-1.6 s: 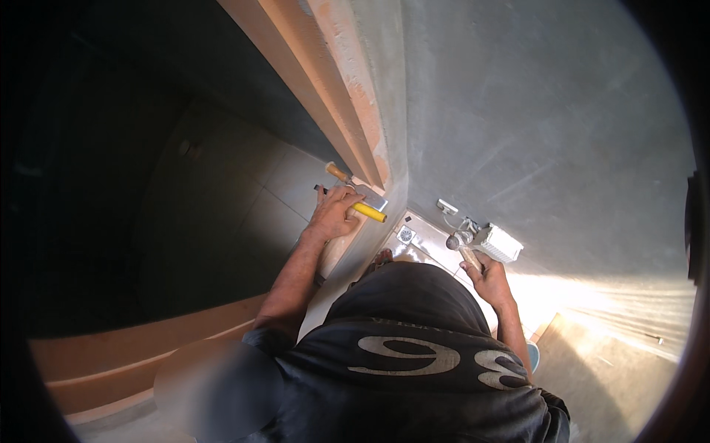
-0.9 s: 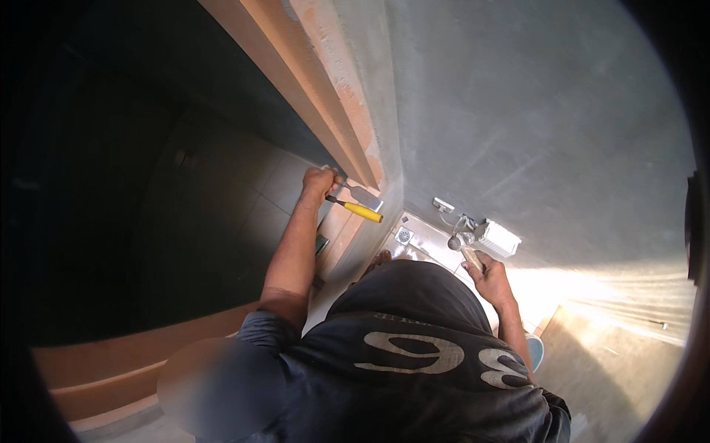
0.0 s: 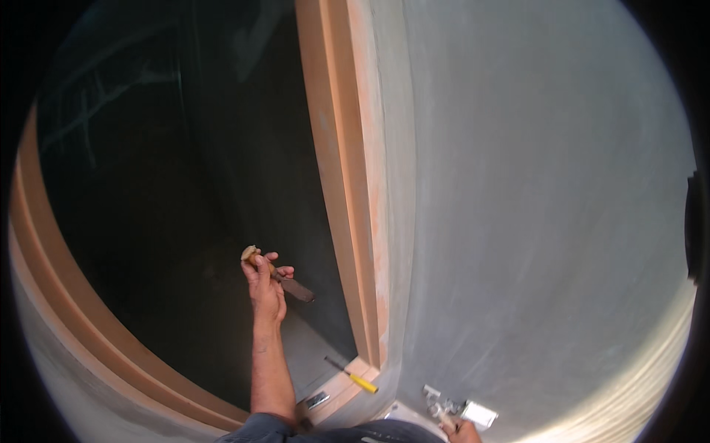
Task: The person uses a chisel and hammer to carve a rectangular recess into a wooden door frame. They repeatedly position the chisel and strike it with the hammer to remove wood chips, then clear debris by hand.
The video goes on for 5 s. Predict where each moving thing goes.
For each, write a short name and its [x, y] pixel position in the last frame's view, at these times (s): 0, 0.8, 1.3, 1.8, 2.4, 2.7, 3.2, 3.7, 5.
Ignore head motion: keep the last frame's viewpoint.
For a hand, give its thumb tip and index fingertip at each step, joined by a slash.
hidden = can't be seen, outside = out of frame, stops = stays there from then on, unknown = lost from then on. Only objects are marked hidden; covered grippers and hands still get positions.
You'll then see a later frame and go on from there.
wide chisel with wooden handle: [277, 275] outside outside outside outside outside outside outside outside
ball-peen hammer: [446, 421] [455, 386] [469, 385] [472, 371] [641, 95] outside outside outside outside
right hand: [445, 426]/[448, 423] [454, 404]/[454, 398] [467, 407]/[467, 402] [473, 387]/[470, 383] unknown

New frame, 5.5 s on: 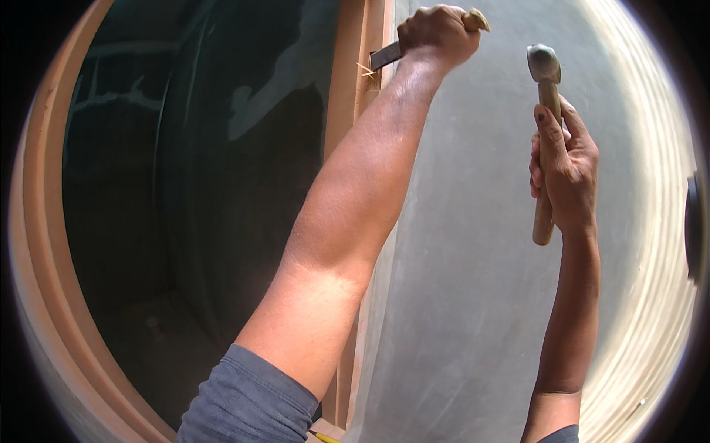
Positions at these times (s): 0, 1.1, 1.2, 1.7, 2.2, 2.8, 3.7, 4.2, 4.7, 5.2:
wide chisel with wooden handle: [427, 39] [434, 56] [432, 54] [444, 55] stops
ball-peen hammer: [548, 142] [517, 129] [524, 131] [535, 132] [532, 126] [524, 130] [525, 137] [517, 135] [528, 142] [514, 136]
left hand: [486, 26]/[469, 27] [492, 55]/[469, 56] [490, 55]/[468, 57] [499, 59]/[481, 61] [494, 56]/[478, 58] [492, 62]/[476, 63] [491, 59]/[471, 62] [500, 58]/[482, 60] [498, 62]/[479, 63] [496, 63]/[477, 64]
right hand: [544, 110]/[542, 100] [514, 96]/[509, 92] [522, 99]/[516, 95] [537, 106]/[530, 99] [524, 97]/[520, 90] [525, 97]/[518, 91] [522, 111]/[521, 101] [521, 105]/[518, 98] [529, 111]/[522, 106] [519, 106]/[513, 99]

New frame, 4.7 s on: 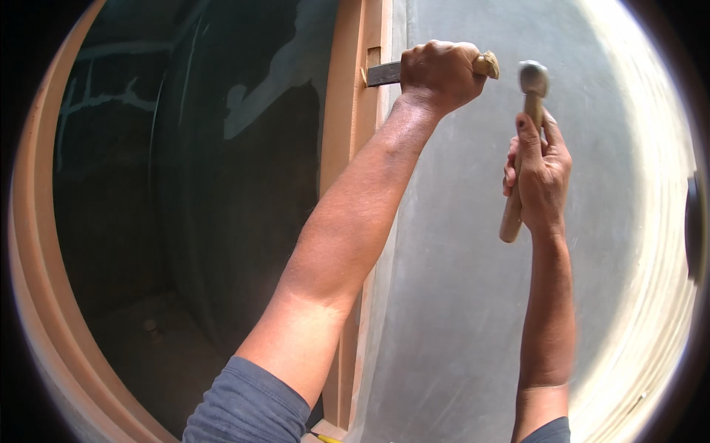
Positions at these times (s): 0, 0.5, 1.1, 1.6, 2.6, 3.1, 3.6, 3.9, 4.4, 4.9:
wide chisel with wooden handle: [432, 70] [432, 71] [427, 66] [429, 67] [437, 57] [435, 66] [341, 66] [343, 63] [341, 62] [300, 50]
ball-peen hammer: [526, 148] [510, 144] [532, 150] [520, 147] [537, 144] [522, 152] [547, 179] [550, 185] stops
left hand: [489, 64]/[471, 67] [488, 65]/[470, 69] [484, 63]/[466, 64] [484, 64]/[469, 66] [499, 56]/[480, 52] [501, 65]/[477, 63] [371, 71]/[351, 66] [361, 80]/[347, 73] [362, 77]/[351, 69] outside/[296, 26]
right hand: [521, 115]/[518, 108] [509, 111]/[507, 102] [534, 120]/[531, 111] [511, 115]/[513, 102] [530, 109]/[531, 96] [517, 112]/[512, 106] [551, 150]/[543, 143] [553, 158]/[546, 151] [556, 160]/[548, 150] [556, 155]/[554, 149]

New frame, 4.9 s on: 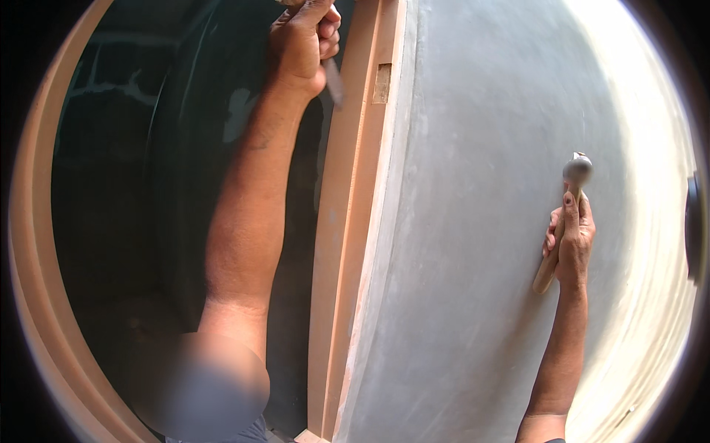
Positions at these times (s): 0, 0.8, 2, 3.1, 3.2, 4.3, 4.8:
wide chisel with wooden handle: [316, 42] [330, 29] [372, 34] [319, 42] [319, 42] [360, 33] [366, 31]
ball-peen hammer: [564, 221] [565, 222] [566, 224] [566, 224] [566, 224] [556, 118] [564, 95]
left hand: outside/[316, 14] outside/[306, 0] [413, 14]/[396, 27] outside/[314, 31] outside/[315, 31] outside outside/[368, 17]
right hand: [569, 191]/[564, 183] [572, 192]/[565, 183] [576, 195]/[569, 186] [575, 194]/[567, 186] [576, 194]/[567, 186] [544, 112]/[547, 82] outside

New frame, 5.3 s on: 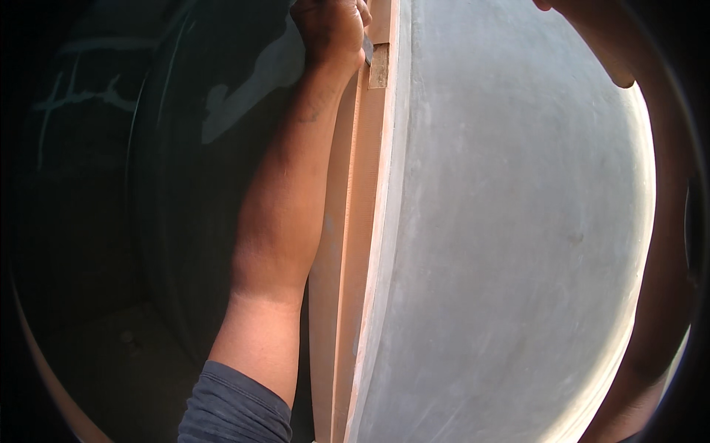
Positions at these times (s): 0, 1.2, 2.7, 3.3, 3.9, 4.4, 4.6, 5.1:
wide chisel with wooden handle: [348, 19] [362, 26] [328, 33] [348, 39] [328, 18] outside outside [339, 1]
ball-peen hammer: [593, 39] hidden hidden hidden hidden [625, 52] [615, 80] hidden
left hand: outside outside outside outside/[340, 26] outside/[329, 14] outside outside outside

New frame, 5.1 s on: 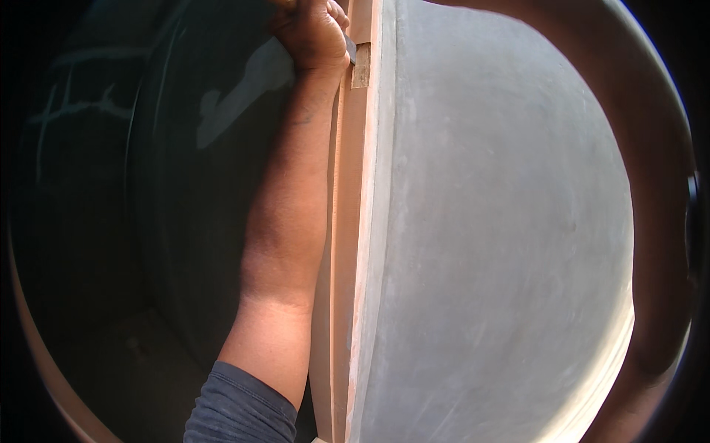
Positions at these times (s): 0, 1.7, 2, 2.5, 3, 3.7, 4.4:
wide chisel with wooden handle: [316, 19] [366, 362] [474, 404] outside outside hidden hidden
ball-peen hammer: hidden [634, 302] [586, 407] outside outside hidden hidden
left hand: outside [319, 348]/[349, 344] [484, 428]/[477, 411] outside outside unknown
right hand: outside [616, 282]/[616, 293] [569, 408]/[567, 414] outside unknown

